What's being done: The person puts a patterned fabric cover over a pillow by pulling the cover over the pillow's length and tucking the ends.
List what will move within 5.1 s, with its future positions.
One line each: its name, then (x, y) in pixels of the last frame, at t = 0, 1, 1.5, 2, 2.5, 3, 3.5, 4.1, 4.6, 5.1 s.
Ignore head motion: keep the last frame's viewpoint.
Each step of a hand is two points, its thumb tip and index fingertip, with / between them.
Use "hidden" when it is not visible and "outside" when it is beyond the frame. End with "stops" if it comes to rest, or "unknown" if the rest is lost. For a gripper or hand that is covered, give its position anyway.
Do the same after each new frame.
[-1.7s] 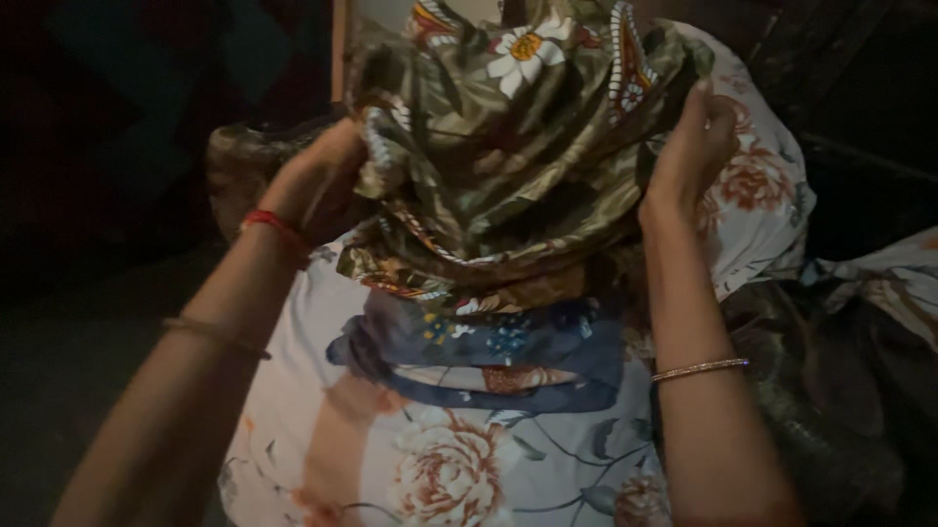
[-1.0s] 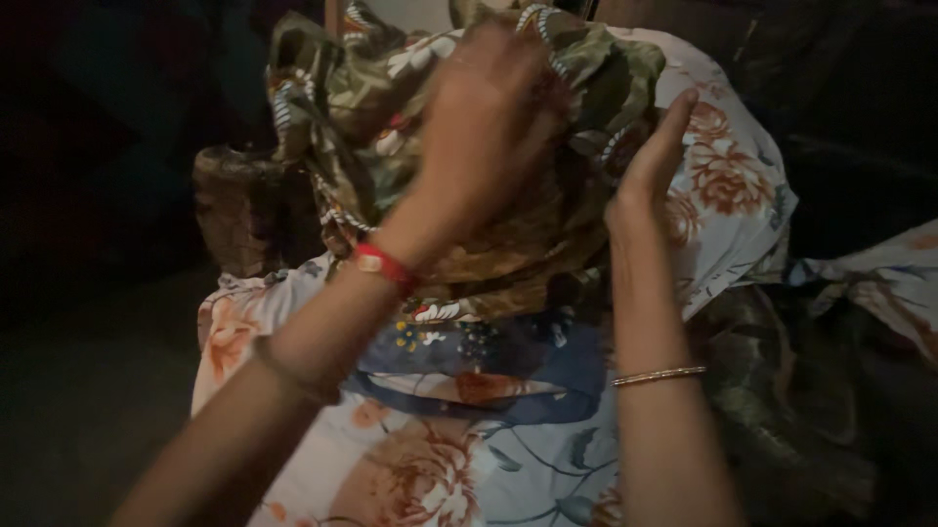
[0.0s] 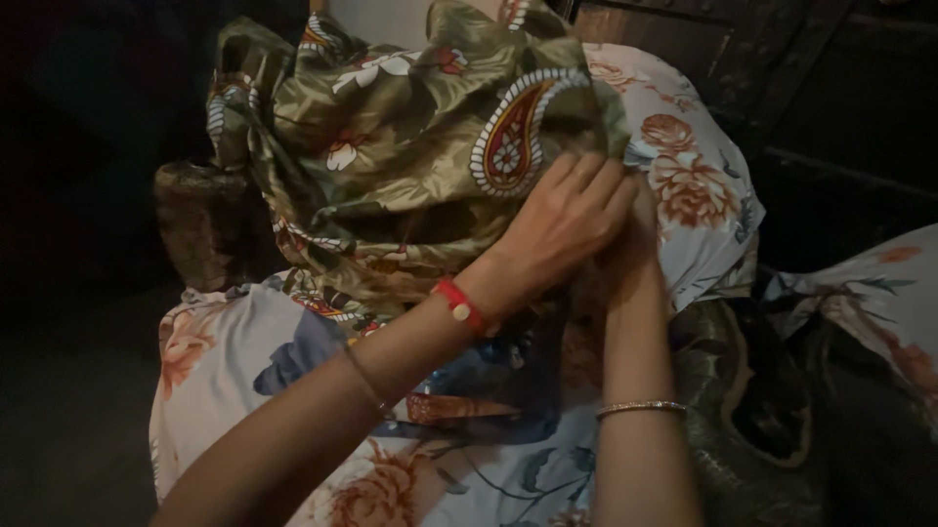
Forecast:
olive green floral pillow cover: (418, 161) (407, 199) (432, 201) (384, 213) (397, 219) (425, 194) (427, 198) (445, 210) (416, 206) (411, 198)
blue floral pillow: (432, 373) (429, 395) (442, 396) (432, 416) (435, 406) (446, 384) (439, 390) (407, 385) (400, 382) (378, 386)
left hand: (613, 209)/(623, 184) (556, 195)/(536, 129) (589, 227)/(572, 154) (549, 224)/(508, 148) (552, 231)/(520, 169) (549, 173)/(527, 137) (535, 183)/(512, 143) (457, 144)/(430, 109) (434, 157)/(415, 99) (431, 201)/(402, 92)
right hand: (631, 158)/(595, 152) (626, 182)/(601, 180) (618, 176)/(598, 171) (588, 188)/(573, 180) (594, 214)/(583, 199) (601, 217)/(591, 197) (635, 157)/(656, 135) (582, 219)/(576, 213) (504, 131)/(531, 94) (454, 159)/(463, 137)

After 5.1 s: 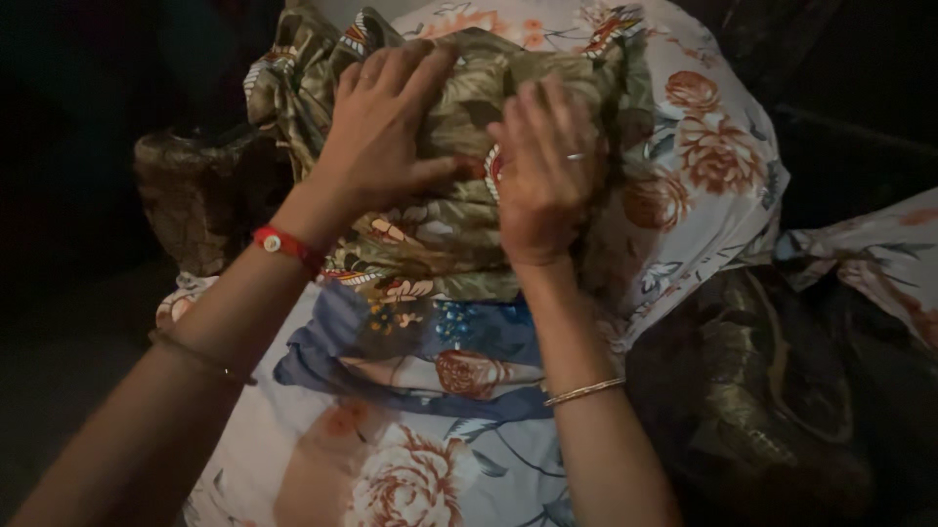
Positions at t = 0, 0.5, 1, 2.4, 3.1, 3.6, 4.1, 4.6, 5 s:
olive green floral pillow cover: (454, 161) (456, 150) (493, 134) (467, 139) (439, 151) (442, 156) (438, 163) (483, 170) (480, 167)
blue floral pillow: (425, 348) (424, 342) (460, 326) (442, 323) (421, 315) (418, 325) (412, 328) (427, 324) (424, 329)
left hand: (473, 164)/(446, 48) (426, 98)/(429, 53) (438, 37)/(417, 37) (333, 65)/(354, 84) (324, 109)/(363, 119) (309, 95)/(350, 104) (357, 103)/(362, 81) (369, 152)/(373, 134) (389, 82)/(384, 62)
right hand: (499, 120)/(511, 96) (489, 127)/(502, 130) (497, 155)/(512, 159) (516, 192)/(534, 190) (460, 80)/(461, 52) (466, 74)/(463, 68) (439, 88)/(477, 88) (537, 69)/(571, 105) (530, 63)/(552, 79)

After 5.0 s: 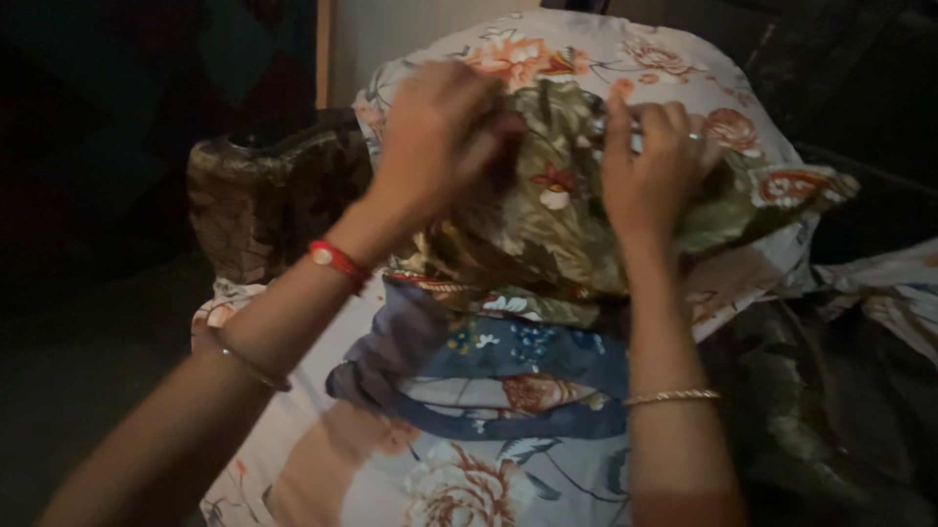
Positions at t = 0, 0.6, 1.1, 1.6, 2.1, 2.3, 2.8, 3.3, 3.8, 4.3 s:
olive green floral pillow cover: (557, 205) (566, 210) (551, 211) (555, 205) (554, 229) (550, 223) (586, 210) (576, 185) (553, 189) (567, 195)
blue floral pillow: (491, 366) (501, 367) (490, 365) (493, 365) (499, 370) (500, 370) (512, 368) (503, 354) (491, 363) (499, 354)
left hand: (479, 118)/(477, 98) (516, 187)/(524, 171) (423, 82)/(431, 98) (491, 100)/(487, 113) (477, 151)/(482, 124) (448, 82)/(455, 72) (534, 160)/(514, 110) (534, 169)/(488, 77) (486, 149)/(452, 95) (489, 121)/(484, 113)
right hand: (616, 106)/(632, 121) (623, 103)/(636, 117) (618, 108)/(621, 120) (624, 115)/(634, 135) (620, 151)/(640, 178) (623, 136)/(635, 157) (667, 118)/(685, 142) (703, 133)/(725, 129) (537, 187)/(559, 151) (618, 222)/(611, 221)

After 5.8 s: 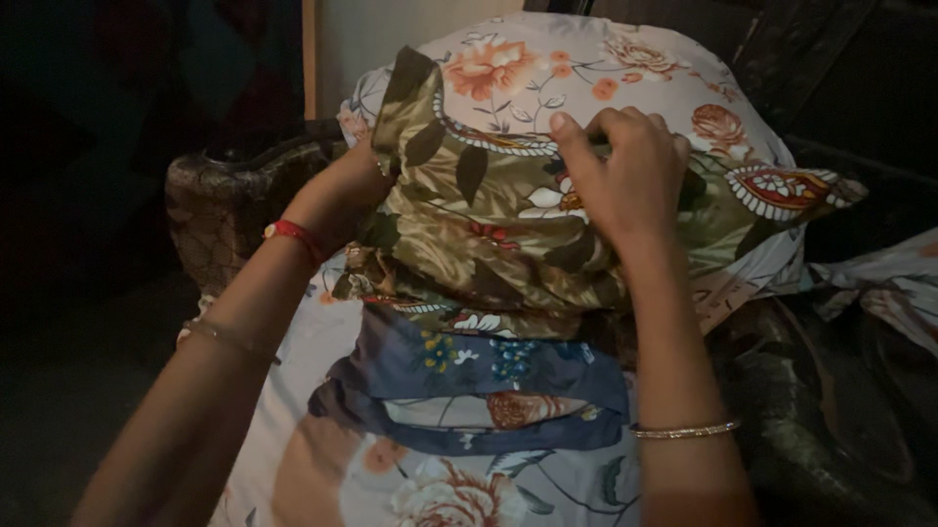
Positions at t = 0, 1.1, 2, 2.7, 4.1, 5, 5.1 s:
olive green floral pillow cover: (520, 227) (509, 224) (508, 214) (518, 203) (515, 226) (509, 207) (506, 204)
left hand: (414, 156)/(426, 125) (488, 167)/(476, 125) (489, 159)/(459, 115) (440, 160)/(431, 138) (456, 184)/(463, 170) (431, 140)/(423, 114) (431, 138)/(407, 89)
right hand: (557, 125)/(590, 146) (581, 110)/(610, 97) (546, 236)/(555, 233) (693, 143)/(786, 118) (679, 225)/(666, 222) (676, 178)/(648, 188) (656, 198)/(640, 198)

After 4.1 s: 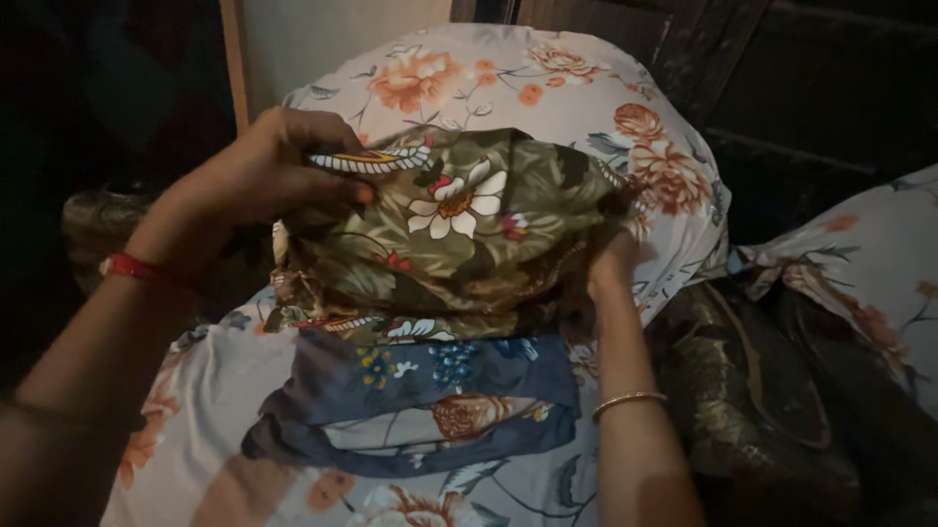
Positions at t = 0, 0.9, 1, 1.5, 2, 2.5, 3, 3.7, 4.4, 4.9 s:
olive green floral pillow cover: (447, 234) (434, 215) (433, 212) (426, 196) (433, 191) (416, 197) (433, 189) (420, 207) (407, 201) (411, 200)
blue floral pillow: (422, 395) (418, 390) (416, 385) (422, 367) (418, 365) (408, 380) (422, 366) (380, 386) (408, 380) (416, 382)
left hand: (363, 195)/(370, 181) (338, 154)/(331, 129) (339, 152)/(313, 106) (344, 252)/(303, 186) (316, 234)/(321, 221) (290, 213)/(292, 204) (315, 220)/(333, 229) (308, 194)/(353, 212) (298, 230)/(319, 239) (295, 243)/(279, 235)
right hand: (611, 223)/(601, 221) (595, 178)/(573, 189) (582, 199)/(569, 200) (556, 215)/(557, 216) (533, 240)/(542, 229) (529, 228)/(534, 224) (510, 240)/(521, 234) (369, 162)/(403, 114) (303, 271)/(324, 237) (345, 301)/(351, 295)

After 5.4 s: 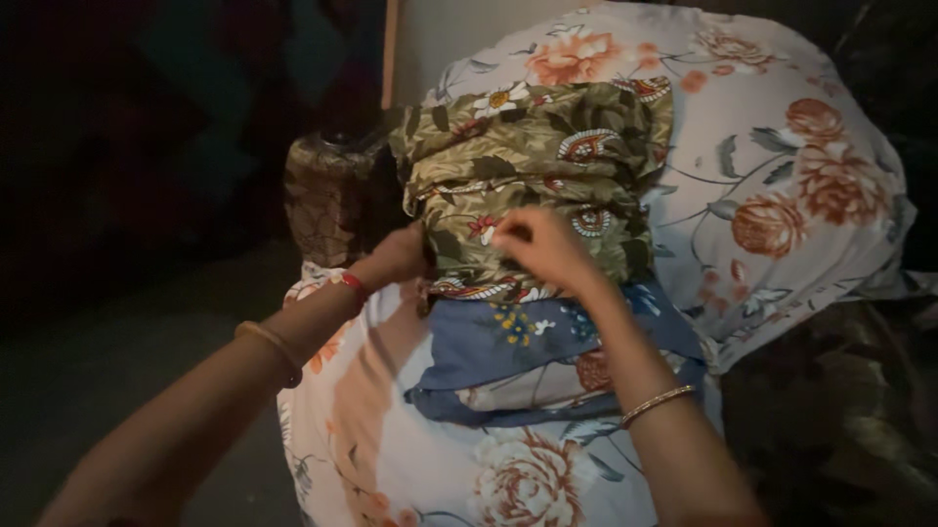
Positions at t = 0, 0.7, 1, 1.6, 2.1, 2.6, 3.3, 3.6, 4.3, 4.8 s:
olive green floral pillow cover: (528, 183) (545, 197) (536, 204) (504, 252) (495, 248) (507, 254) (524, 269) (547, 288) (541, 293) (526, 282)
blue floral pillow: (535, 351) (553, 366) (551, 398) (533, 416) (526, 420) (558, 418) (586, 426) (603, 457) (593, 468) (572, 480)
left hand: (433, 259)/(417, 224) (469, 219)/(469, 214) (459, 200)/(457, 219) (439, 263)/(405, 279) (462, 241)/(453, 231) (572, 320)/(530, 271) (574, 371)/(551, 325) (580, 380)/(567, 338) (544, 373)/(520, 373) (520, 336)/(508, 327)
right hand: (503, 245)/(508, 238) (612, 240)/(661, 248) (624, 228)/(643, 245) (591, 270)/(615, 284) (573, 272)/(633, 249) (583, 286)/(588, 272) (601, 397)/(606, 340) (627, 429)/(637, 366) (615, 427)/(624, 369) (560, 366)/(566, 321)

